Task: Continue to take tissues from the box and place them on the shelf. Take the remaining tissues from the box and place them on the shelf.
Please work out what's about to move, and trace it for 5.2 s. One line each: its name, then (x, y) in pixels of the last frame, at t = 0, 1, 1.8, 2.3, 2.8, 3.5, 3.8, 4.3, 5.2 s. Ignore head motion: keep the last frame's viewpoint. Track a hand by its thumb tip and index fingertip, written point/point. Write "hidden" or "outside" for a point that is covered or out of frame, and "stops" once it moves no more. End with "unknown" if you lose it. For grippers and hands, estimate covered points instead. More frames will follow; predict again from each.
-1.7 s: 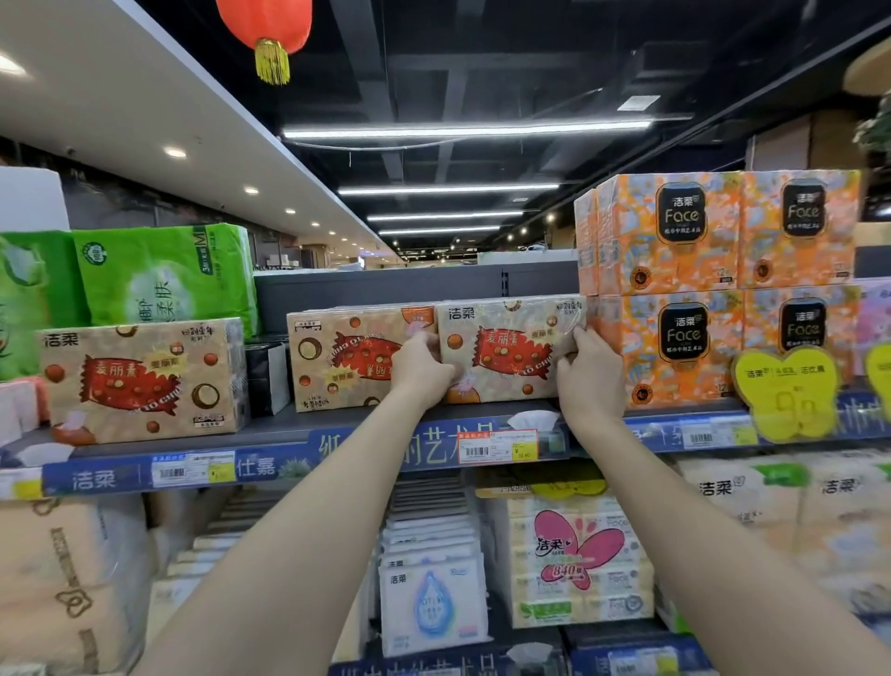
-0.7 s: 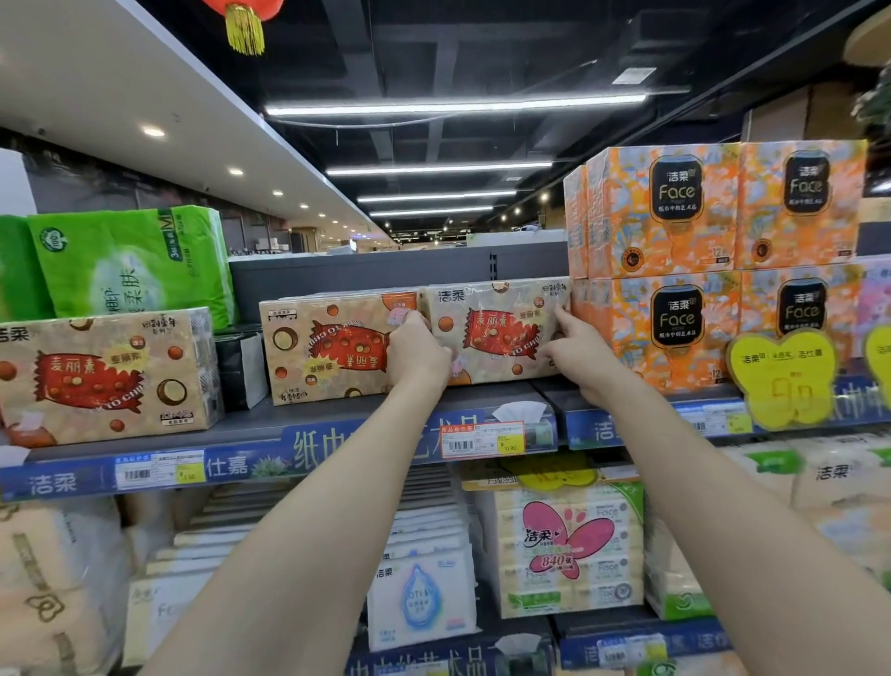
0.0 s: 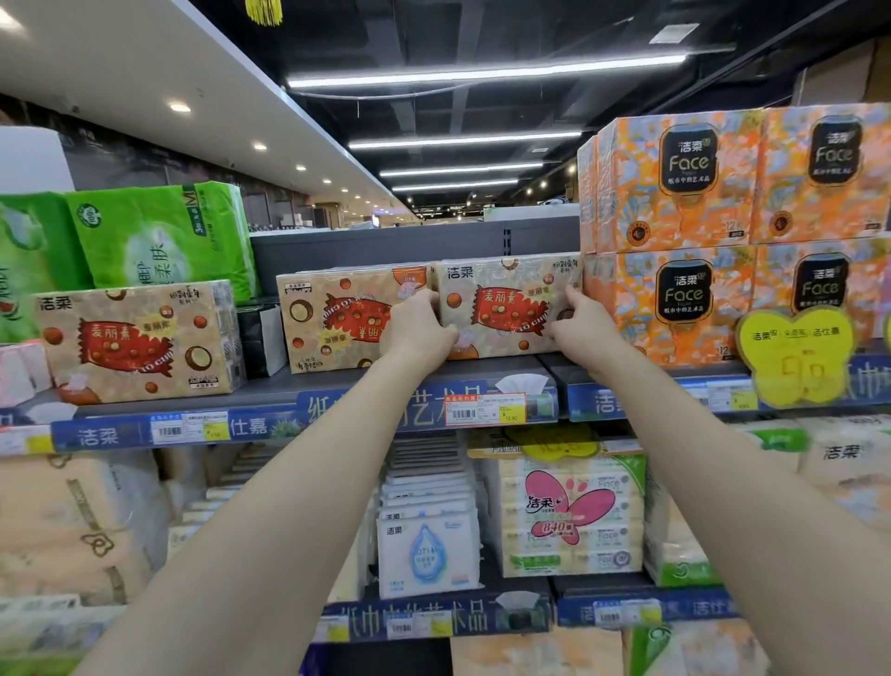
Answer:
left hand: (454, 323)/(441, 297) outside outside outside outside outside outside outside outside
right hand: (560, 326)/(572, 283) outside outside outside outside outside outside outside outside

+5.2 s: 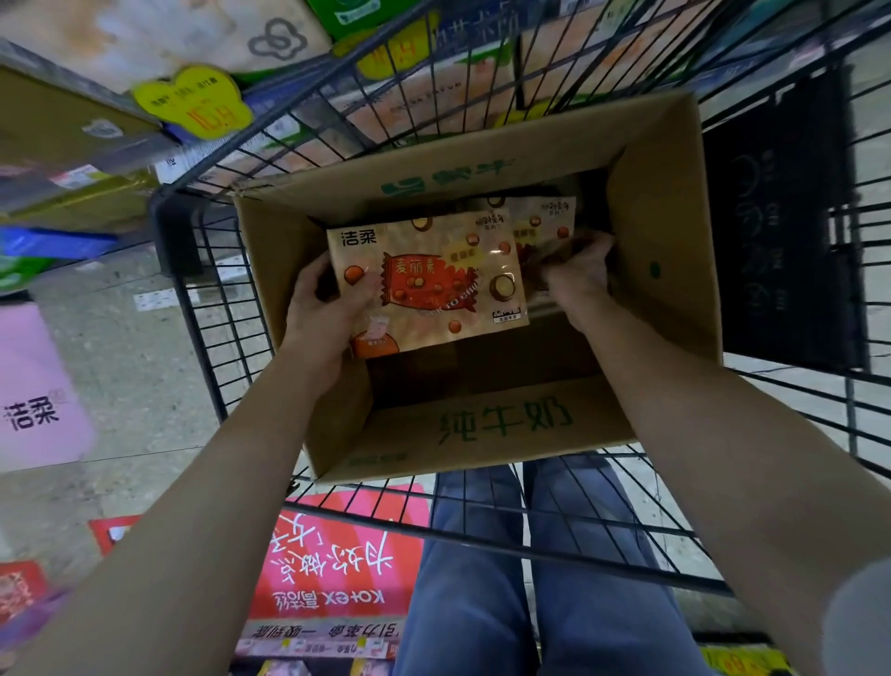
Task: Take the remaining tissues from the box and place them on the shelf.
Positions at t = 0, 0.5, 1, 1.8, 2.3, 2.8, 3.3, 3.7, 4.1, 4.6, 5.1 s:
tan tissue pack with red candy print: (429, 282) (420, 296) (351, 324) outside hidden hidden hidden hidden hidden hidden hidden
tan tissue pack with red candy print: (526, 244) (528, 246) (575, 224) outside hidden hidden hidden hidden hidden hidden hidden
left hand: (380, 275)/(340, 254) (371, 290)/(329, 260) (245, 350)/(212, 293) outside unknown
right hand: (537, 265)/(575, 240) (533, 258)/(561, 236) (657, 266)/(679, 200) unknown

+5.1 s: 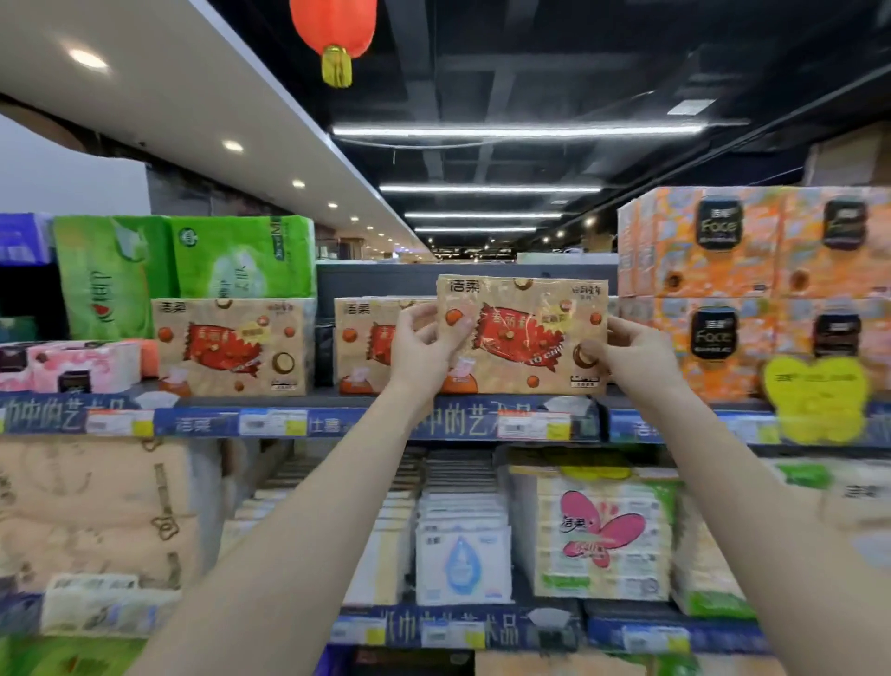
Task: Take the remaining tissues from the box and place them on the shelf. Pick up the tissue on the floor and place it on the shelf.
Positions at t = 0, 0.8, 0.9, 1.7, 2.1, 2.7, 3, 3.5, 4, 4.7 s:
tan tissue pack with red candy print: (522, 336) (552, 345) (552, 343) (555, 344) stops
left hand: (474, 321)/(442, 310) (512, 359)/(487, 349) (515, 358)/(489, 350) (512, 361)/(488, 347) (508, 368)/(487, 342) outside outside outside outside outside
right hand: (584, 342)/(579, 319) (604, 366)/(608, 362) (609, 376)/(602, 371) (592, 354)/(622, 327) (587, 374)/(591, 337) outside outside outside outside outside

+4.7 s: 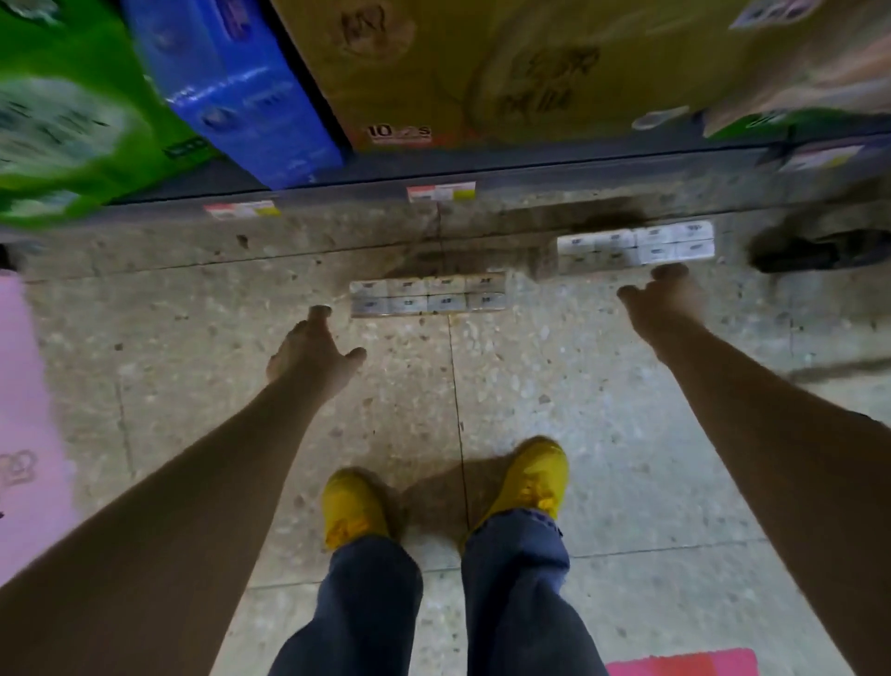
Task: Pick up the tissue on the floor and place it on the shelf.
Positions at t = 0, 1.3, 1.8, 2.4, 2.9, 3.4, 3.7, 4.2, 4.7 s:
tan tissue pack with red candy print: (427, 294) (439, 259) (419, 327) hidden hidden hidden hidden hidden hidden
pale beige tissue pack with red candy print: (635, 245) (587, 257) (590, 302) hidden hidden hidden hidden hidden hidden
left hand: (369, 349)/(328, 307) (400, 272)/(379, 252) (372, 328)/(333, 287) unknown
right hand: (622, 291)/(654, 270) (607, 272)/(617, 244) (647, 325)/(647, 305) unknown

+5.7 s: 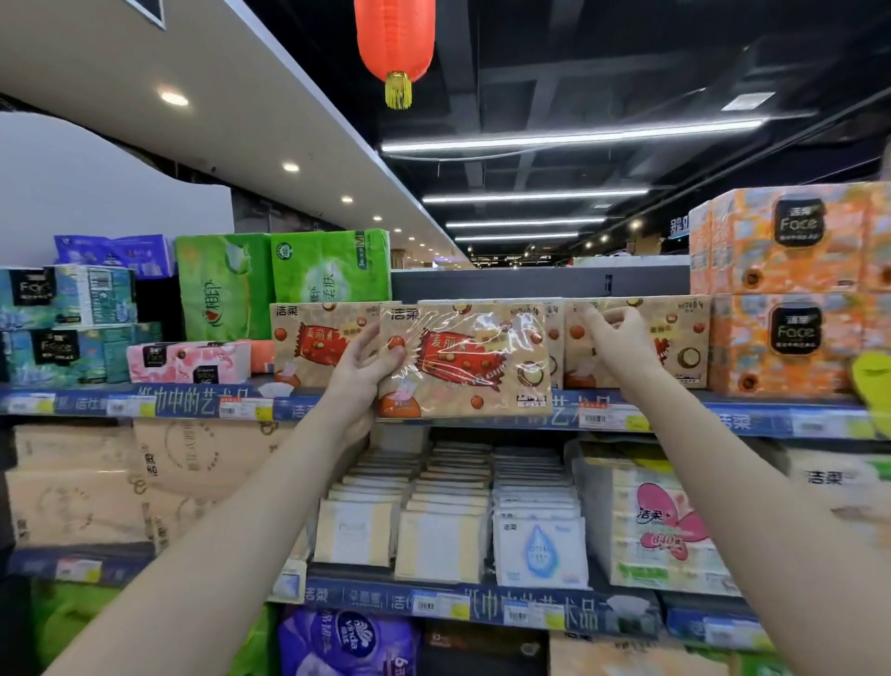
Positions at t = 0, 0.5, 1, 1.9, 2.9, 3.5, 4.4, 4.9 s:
tan tissue pack with red candy print: (464, 360) (626, 321) (654, 339) (643, 342) stops
left hand: (404, 353)/(385, 328) (568, 306)/(539, 296) (581, 352)/(587, 324) (609, 368)/(583, 326) (470, 355)/(421, 336) (479, 361)/(459, 337) (480, 354)/(466, 330) (482, 348)/(462, 326)
right hand: (582, 302)/(594, 318) (689, 326)/(694, 302) (716, 338)/(731, 320) (691, 364)/(719, 330) (617, 358)/(699, 320) (618, 357)/(702, 315) (568, 353)/(663, 303) (560, 350)/(643, 301)

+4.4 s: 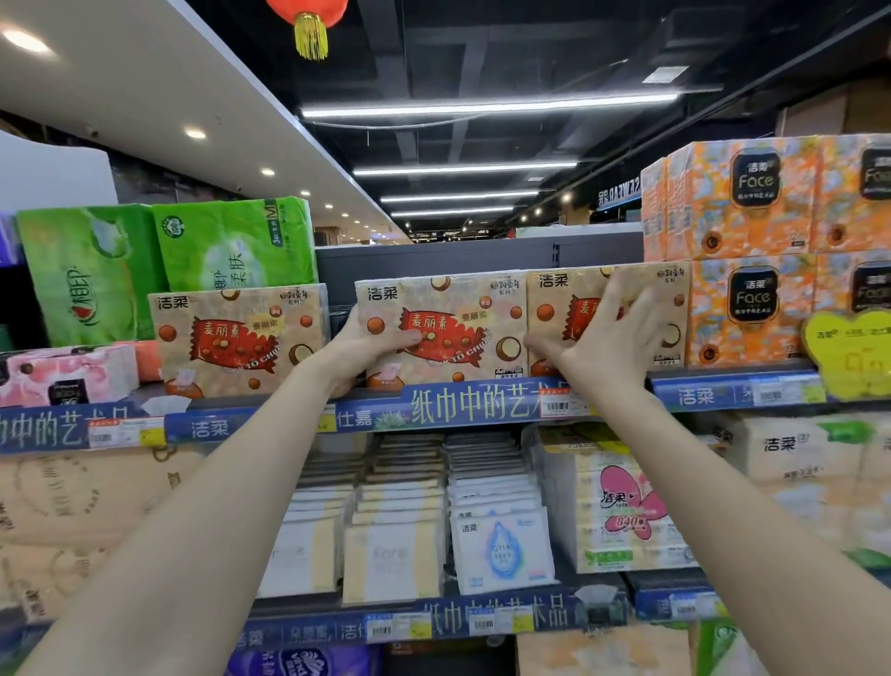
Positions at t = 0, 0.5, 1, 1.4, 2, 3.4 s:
left hand: (424, 343)/(406, 314) (426, 335)/(401, 310) (425, 346)/(395, 305) (426, 357)/(381, 297) (424, 337)/(338, 266) (528, 360)/(523, 285)
right hand: (525, 336)/(625, 273) (516, 332)/(603, 271) (503, 349)/(567, 286) (506, 349)/(562, 285) (514, 346)/(558, 282) (638, 348)/(637, 303)

